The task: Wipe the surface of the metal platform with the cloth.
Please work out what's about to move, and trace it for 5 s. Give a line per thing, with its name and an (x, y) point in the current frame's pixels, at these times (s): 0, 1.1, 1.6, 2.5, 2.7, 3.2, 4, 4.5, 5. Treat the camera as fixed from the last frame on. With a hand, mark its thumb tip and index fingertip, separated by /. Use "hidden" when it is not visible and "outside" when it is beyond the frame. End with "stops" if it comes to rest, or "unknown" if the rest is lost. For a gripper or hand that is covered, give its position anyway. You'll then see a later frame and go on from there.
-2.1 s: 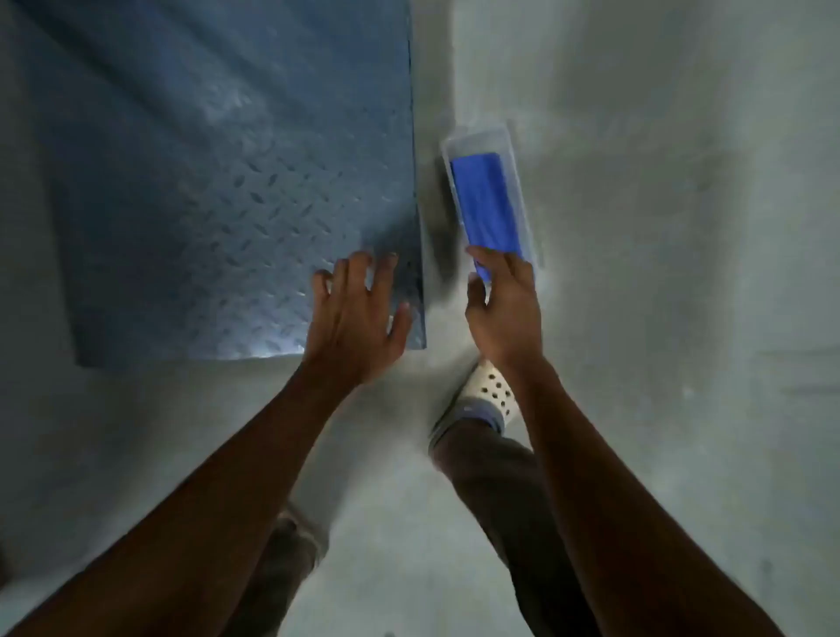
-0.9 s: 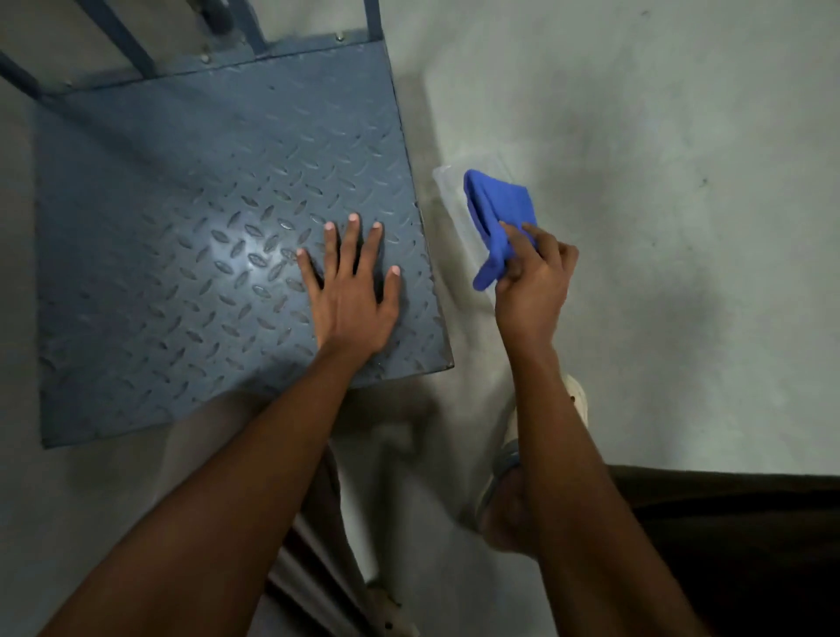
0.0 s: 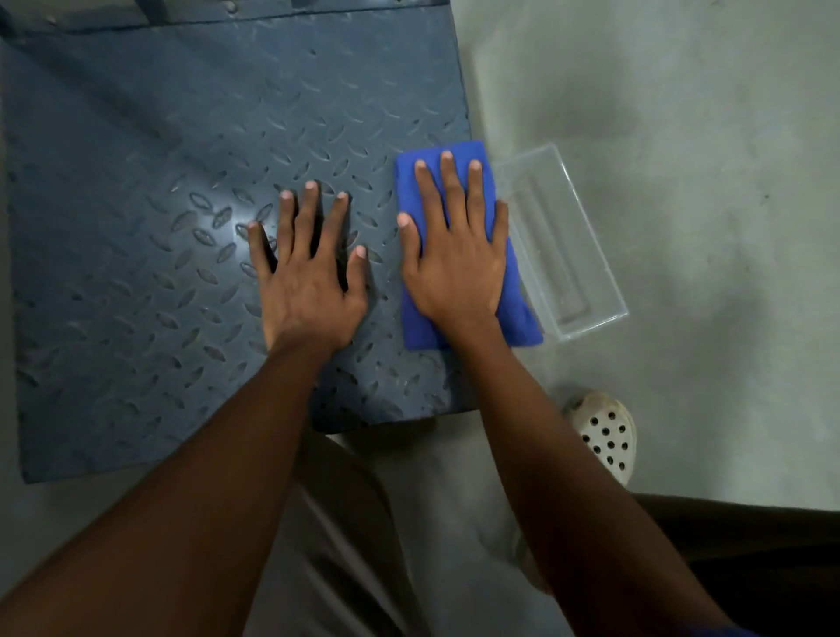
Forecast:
blue cloth: (457, 250) (453, 164) (451, 108) (436, 78) (442, 163) (443, 125) (463, 221) (480, 223) (469, 275)
left hand: (354, 242)/(330, 188) (341, 157)/(312, 100) (339, 148)/(306, 92) (340, 147)/(304, 93) (331, 148)/(305, 95) (324, 143)/(304, 89) (324, 247)/(304, 193) (315, 243)/(306, 187) (316, 241)/(307, 187)
right hand: (411, 211)/(434, 160) (406, 124)/(410, 83) (392, 73)/(398, 23) (397, 46)/(396, 6) (372, 160)/(354, 115) (386, 95)/(390, 47) (403, 200)/(405, 150) (416, 191)/(428, 143) (402, 257)/(409, 204)

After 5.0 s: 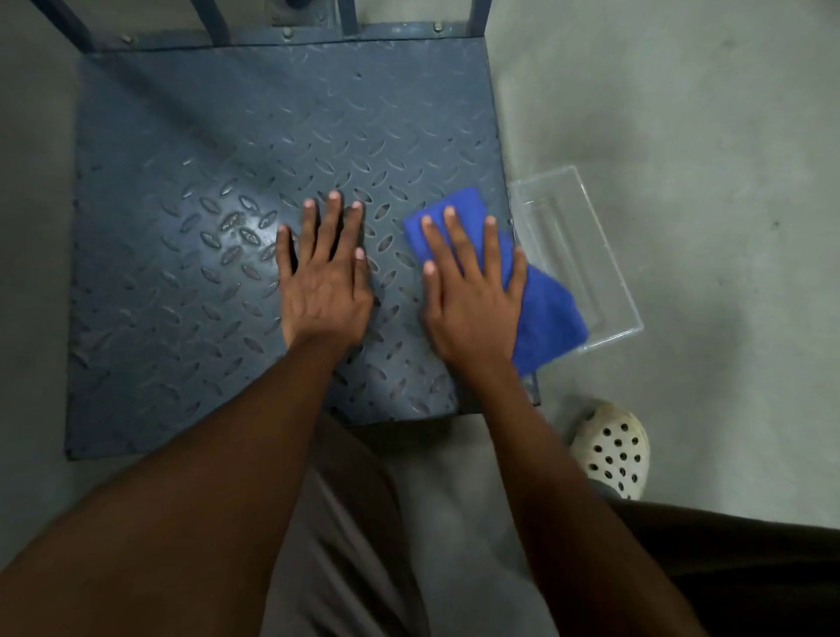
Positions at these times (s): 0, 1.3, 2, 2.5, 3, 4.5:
blue cloth: (495, 282) (523, 328) (480, 288) (481, 209) (460, 173) (444, 236)
left hand: (354, 244)/(348, 194) (370, 247)/(349, 194) (367, 244)/(351, 193) (366, 239)/(351, 185) (360, 201)/(346, 148) (332, 196)/(307, 145)
right hand: (433, 262)/(442, 213) (479, 291)/(488, 245) (410, 279)/(406, 229) (443, 210)/(431, 171) (424, 171)/(410, 127) (407, 201)/(420, 159)

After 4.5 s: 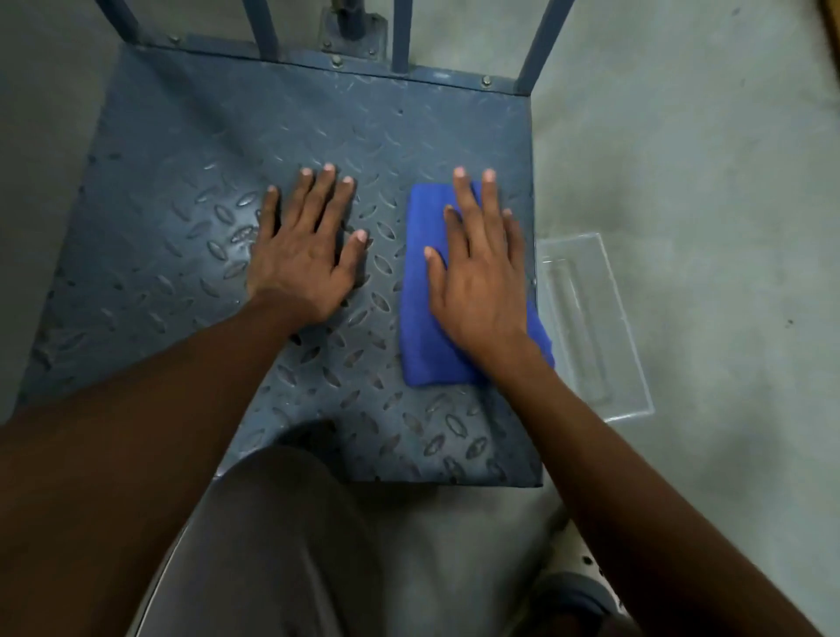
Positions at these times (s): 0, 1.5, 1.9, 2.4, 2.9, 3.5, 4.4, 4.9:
blue cloth: (466, 286) (506, 305) (443, 379) (438, 333) (436, 331) (483, 426) (475, 410) (463, 317)
left hand: (357, 227)/(340, 171) (353, 220)/(339, 164) (350, 219)/(343, 166) (351, 220)/(344, 167) (334, 283)/(320, 227) (326, 304)/(312, 245) (318, 363)/(311, 302) (337, 298)/(329, 239)
right hand: (434, 246)/(453, 205) (483, 249)/(520, 210) (404, 328)/(428, 277) (395, 290)/(403, 237) (397, 288)/(414, 235) (456, 377)/(496, 328) (419, 378)/(415, 318) (414, 278)/(419, 223)

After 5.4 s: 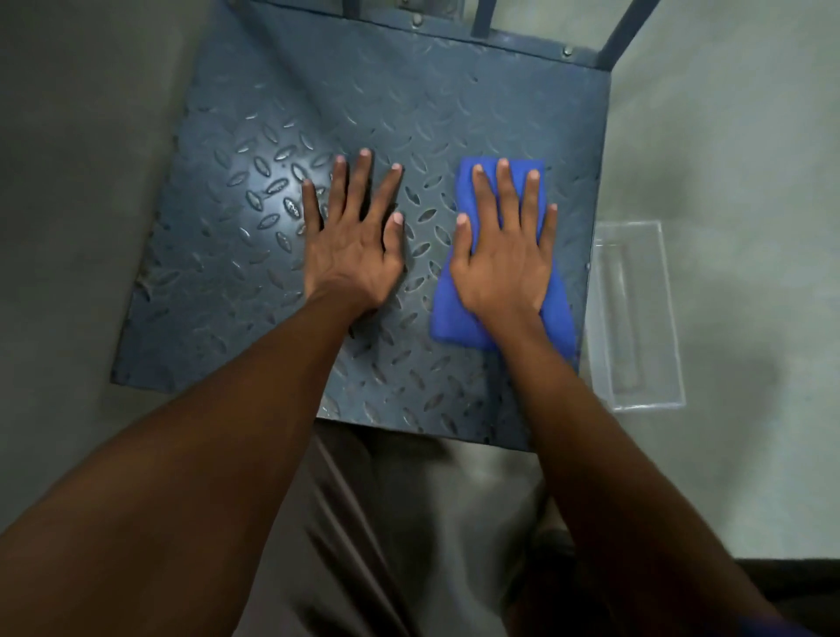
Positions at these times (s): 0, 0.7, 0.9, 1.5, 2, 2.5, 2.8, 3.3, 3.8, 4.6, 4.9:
blue cloth: (503, 259) (475, 123) (451, 124) (476, 121) (457, 160) (489, 228) (429, 194) (403, 173) (402, 264) (431, 245) (428, 318)
left hand: (393, 207)/(388, 155) (391, 198)/(384, 145) (392, 197)/(385, 146) (391, 199)/(382, 146) (393, 201)/(386, 148) (395, 203)/(384, 150) (358, 226)/(323, 169) (360, 230)/(302, 168) (336, 288)/(298, 224) (321, 294)/(283, 227) (302, 288)/(284, 226)
right hand: (466, 213)/(490, 162) (416, 102)/(396, 57) (392, 109)/(367, 65) (417, 99)/(403, 57) (417, 135)/(413, 88) (445, 198)/(459, 152) (382, 166)/(387, 117) (350, 156)/(343, 112) (356, 244)/(353, 197) (392, 217)/(405, 168) (389, 289)/(389, 240)

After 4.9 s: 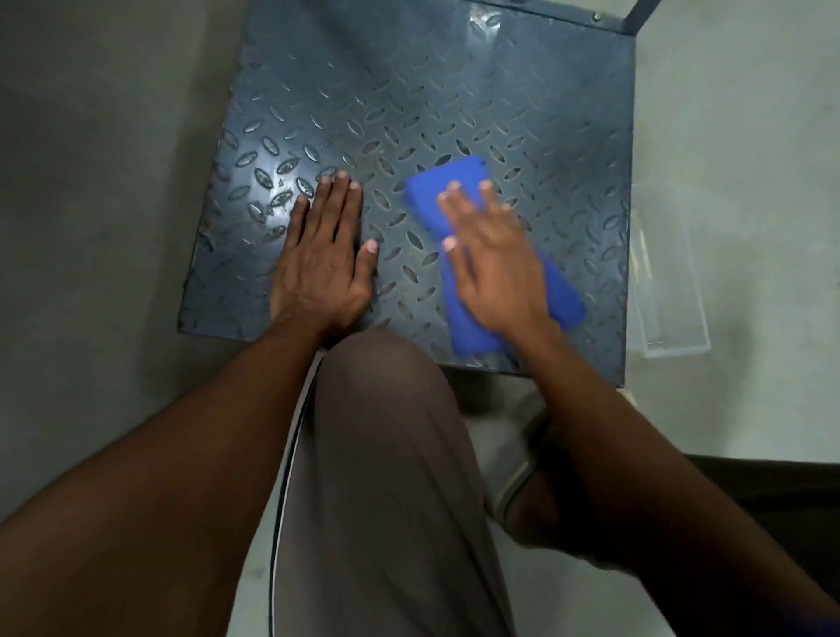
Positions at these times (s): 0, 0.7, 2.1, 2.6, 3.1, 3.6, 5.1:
blue cloth: (488, 259) (485, 326) (588, 252) (518, 244) (474, 114) (581, 187) (369, 145)
left hand: (366, 233)/(347, 174) (363, 233)/(351, 172) (370, 213)/(355, 154) (377, 187)/(357, 131) (380, 162)/(359, 108) (382, 159)/(359, 105) (337, 220)/(304, 178)
right hand: (453, 231)/(450, 185) (449, 300)/(473, 250) (563, 204)/(608, 182) (480, 222)/(504, 174) (431, 83)/(458, 38) (544, 146)/(586, 110) (327, 161)/(295, 121)

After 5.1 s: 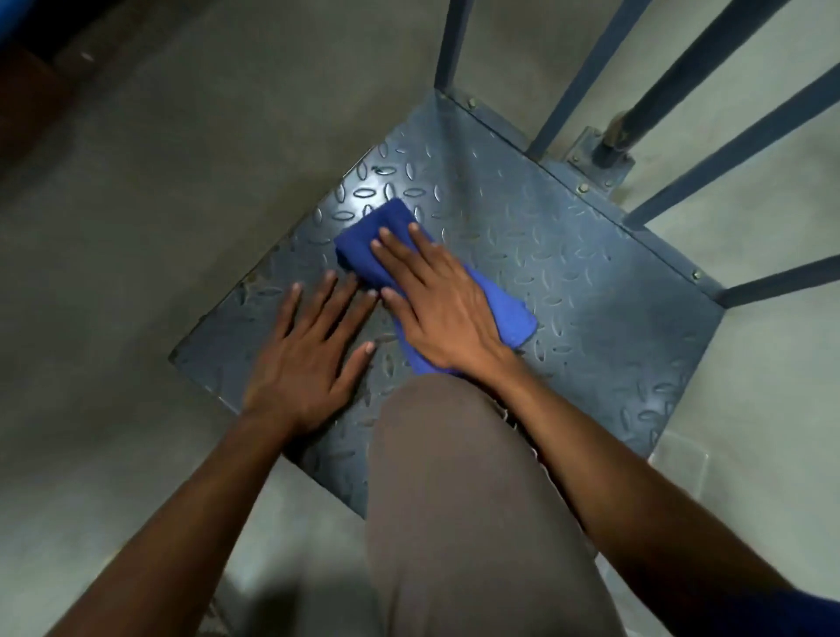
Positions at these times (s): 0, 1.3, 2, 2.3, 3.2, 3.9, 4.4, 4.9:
blue cloth: (430, 286) (460, 271) (462, 388) (462, 338) (360, 414) (405, 356) (388, 363) (411, 328)
left hand: (366, 333)/(361, 281) (319, 404)/(331, 332) (322, 388)/(327, 326) (314, 381)/(319, 326) (298, 368)/(313, 326) (260, 379)/(274, 332) (251, 410)/(248, 360) (242, 406)/(245, 362)
right hand: (385, 282)/(378, 236) (414, 260)/(417, 208) (430, 347)/(471, 304) (430, 309)/(452, 263) (328, 389)/(362, 337) (366, 332)/(387, 281) (346, 338)/(361, 285) (368, 301)/(388, 251)

